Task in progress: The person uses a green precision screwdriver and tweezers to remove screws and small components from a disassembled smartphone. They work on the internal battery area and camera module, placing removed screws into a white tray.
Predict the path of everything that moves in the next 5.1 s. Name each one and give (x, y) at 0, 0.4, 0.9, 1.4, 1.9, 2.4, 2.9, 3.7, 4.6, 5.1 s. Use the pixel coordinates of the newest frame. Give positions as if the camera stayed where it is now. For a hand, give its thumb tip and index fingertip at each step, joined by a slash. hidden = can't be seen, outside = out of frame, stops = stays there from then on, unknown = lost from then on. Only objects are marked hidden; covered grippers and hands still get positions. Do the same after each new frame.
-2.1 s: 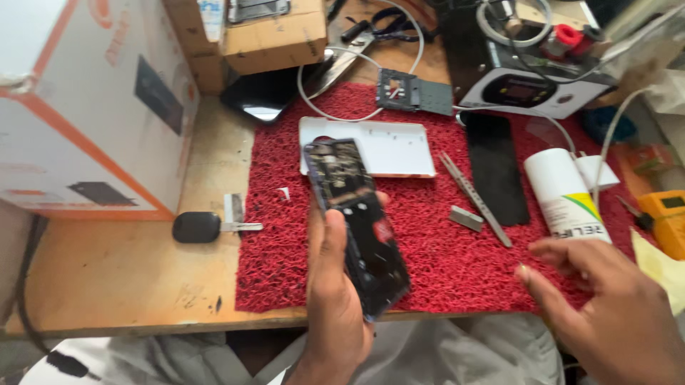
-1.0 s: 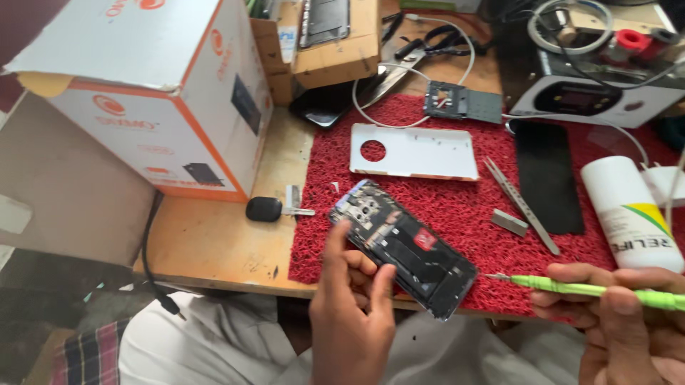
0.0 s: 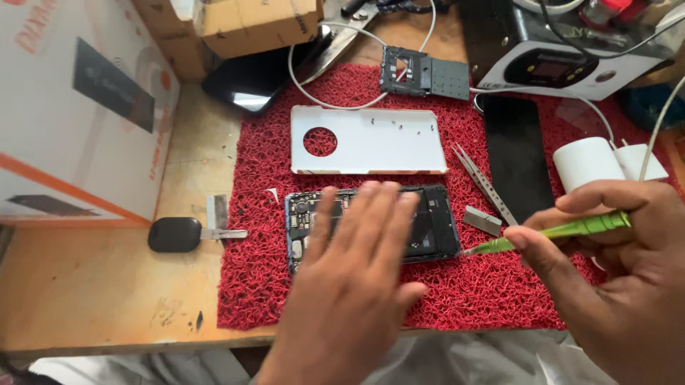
opened smartphone with exposed internals: (372, 227) (361, 222) (360, 216) (360, 215) (355, 219) (357, 221) (359, 218) (370, 225) stops
green precision screwdriver: (548, 234) (493, 163) (481, 150) (482, 160) (466, 147) (478, 165) (459, 139) (513, 101) (500, 148) (455, 165)
left hand: (441, 280)/(412, 183) (425, 261)/(397, 165) (422, 260)/(388, 165) (423, 259)/(388, 163) (421, 260)/(387, 165) (422, 264)/(387, 169) (421, 263)/(391, 176) (428, 189)/(404, 155) (426, 241)/(401, 187) (428, 243)/(400, 189)
right hand: (525, 232)/(579, 197) (470, 159)/(514, 132) (456, 147)/(495, 123) (463, 128)/(513, 159) (439, 134)/(437, 111) (468, 172)/(476, 126) (439, 157)/(435, 133) (504, 103)/(522, 70) (491, 152)/(499, 128) (441, 149)/(437, 132)

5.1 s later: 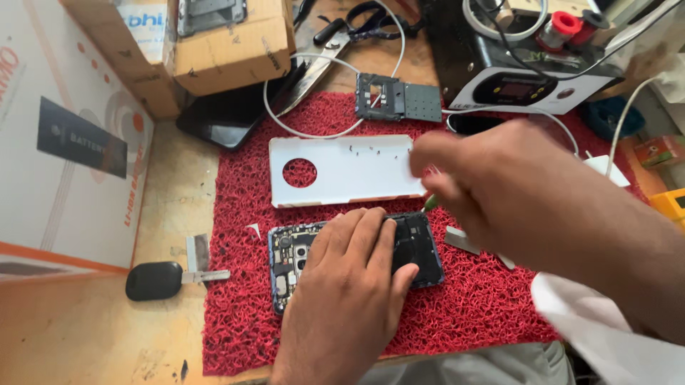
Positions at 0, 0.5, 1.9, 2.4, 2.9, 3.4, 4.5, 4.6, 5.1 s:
green precision screwdriver: (435, 199) (460, 187) (466, 185) (469, 183) (486, 195) (496, 198) (520, 221) (509, 237) (463, 260)
left hand: (416, 273)/(385, 222) (413, 271)/(384, 223) (412, 272)/(382, 223) (412, 272)/(385, 224) (414, 271)/(386, 224) (417, 270)/(389, 221) (425, 264)/(409, 229) (431, 257)/(421, 238) (422, 266)/(415, 242)
right hand: (421, 185)/(415, 167) (432, 192)/(449, 163) (455, 184)/(460, 164) (454, 186)/(458, 159) (471, 206)/(475, 183) (473, 205)/(497, 189) (529, 219)/(532, 202) (517, 238)/(519, 221) (443, 235)/(435, 218)

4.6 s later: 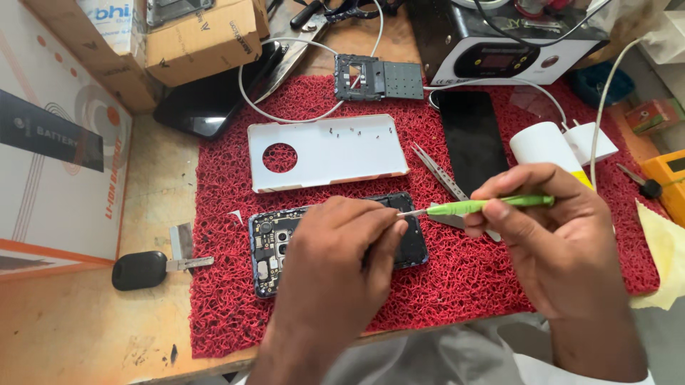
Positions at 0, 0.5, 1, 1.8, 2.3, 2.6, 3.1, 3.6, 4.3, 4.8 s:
green precision screwdriver: (477, 206) (430, 232) (430, 232) (430, 232) (430, 232) (438, 236) (456, 207) (404, 219) (412, 203) (341, 225)
left hand: (407, 233)/(396, 214) (400, 242)/(393, 219) (399, 251)/(390, 231) (399, 254)/(392, 226) (401, 253)/(392, 226) (400, 255)/(392, 230) (401, 258)/(389, 219) (395, 261)/(390, 228) stops
right hand: (497, 209)/(498, 192) (422, 211)/(414, 195) (414, 209)/(418, 197) (426, 218)/(416, 203) (437, 232)/(444, 211) (472, 270)/(467, 238) (485, 222)/(480, 208) (456, 236)/(454, 216) (442, 201)/(469, 196) (394, 231)/(390, 206)

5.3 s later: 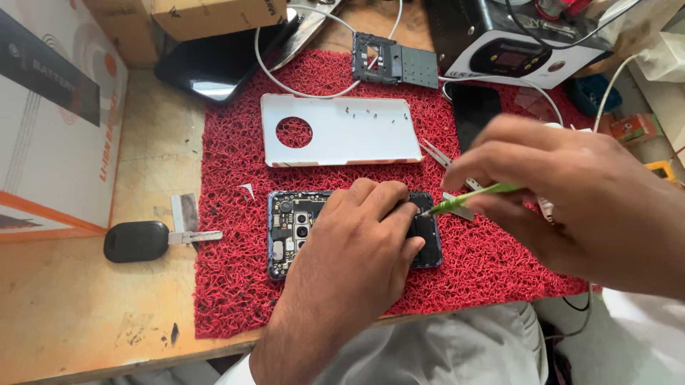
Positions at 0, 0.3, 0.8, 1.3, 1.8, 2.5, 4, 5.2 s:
opened smartphone with exposed internals: (354, 232) (353, 232) (353, 233) (360, 233) (359, 230) (354, 230) (363, 231) (368, 231)
green precision screwdriver: (473, 197) (475, 198) (500, 191) (520, 202) (495, 203) (487, 193) (517, 195) (614, 173)
left hand: (421, 245)/(408, 214) (419, 248)/(407, 216) (421, 224)/(415, 207) (385, 156)/(365, 151) (437, 269)/(428, 208) (433, 271)/(420, 208) (432, 249)/(431, 205) (447, 212)/(445, 216)
right hand: (471, 204)/(451, 178) (471, 223)/(464, 182) (517, 208)/(515, 202) (527, 210)/(527, 198) (492, 208)/(518, 208) (485, 202)/(472, 182) (503, 196)/(503, 167) (620, 162)/(634, 148)

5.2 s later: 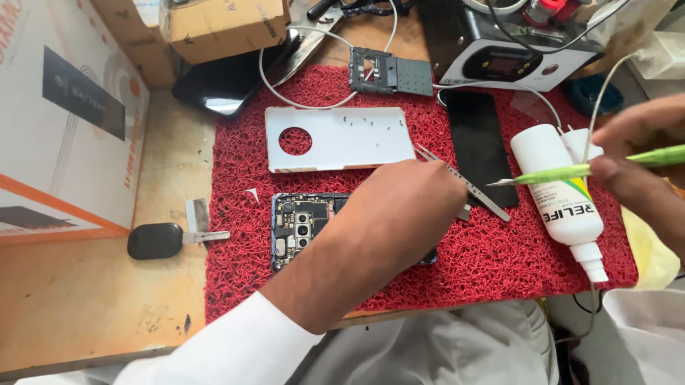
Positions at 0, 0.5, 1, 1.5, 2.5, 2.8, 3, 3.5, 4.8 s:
opened smartphone with exposed internals: (354, 232) (354, 232) (354, 232) (346, 230) (340, 230) (339, 228) (338, 228) (342, 229) (343, 232)
green precision screwdriver: (586, 169) (585, 247) (535, 221) (484, 210) (471, 217) (471, 214) (438, 216) (468, 205) (508, 195)
left hand: (428, 212)/(427, 215) (426, 215)/(432, 216) (415, 256)/(406, 238) (401, 273)/(400, 241) (392, 273)/(390, 238) (391, 270)/(389, 235) (390, 269)/(391, 236) (389, 274)/(393, 240) (416, 262)/(410, 205)
right hand: (592, 158)/(606, 144) (592, 244)/(597, 225) (527, 224)/(528, 192) (470, 206)/(468, 180) (465, 221)/(455, 201) (465, 226)/(465, 201) (432, 209)/(425, 183) (457, 200)/(449, 176) (510, 197)/(507, 178)

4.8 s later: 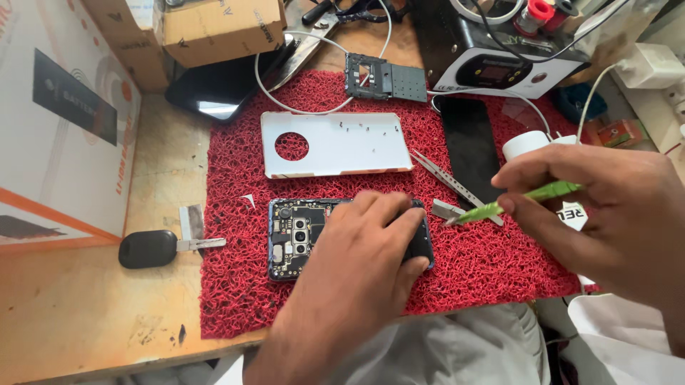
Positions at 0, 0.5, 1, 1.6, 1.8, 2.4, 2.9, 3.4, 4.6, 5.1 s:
green precision screwdriver: (514, 203) (492, 246) (478, 253) (468, 250) (456, 256) (471, 247) (473, 248) (520, 232) (486, 258) (443, 263)
left hand: (423, 268)/(418, 211) (412, 283)/(406, 208) (408, 282)/(402, 208) (404, 281)/(398, 209) (402, 281)/(395, 209) (402, 281)/(396, 207) (404, 283)/(398, 210) (440, 268)/(430, 255) (408, 282)/(416, 252) (402, 282)/(413, 251)
right hand: (516, 205)/(513, 187) (494, 247)/(489, 229) (475, 253)/(466, 226) (474, 282)/(458, 238) (472, 264)/(450, 240) (469, 255)/(456, 224) (471, 263)/(463, 239) (534, 242)/(527, 225) (488, 264)/(494, 248) (510, 283)/(464, 250)

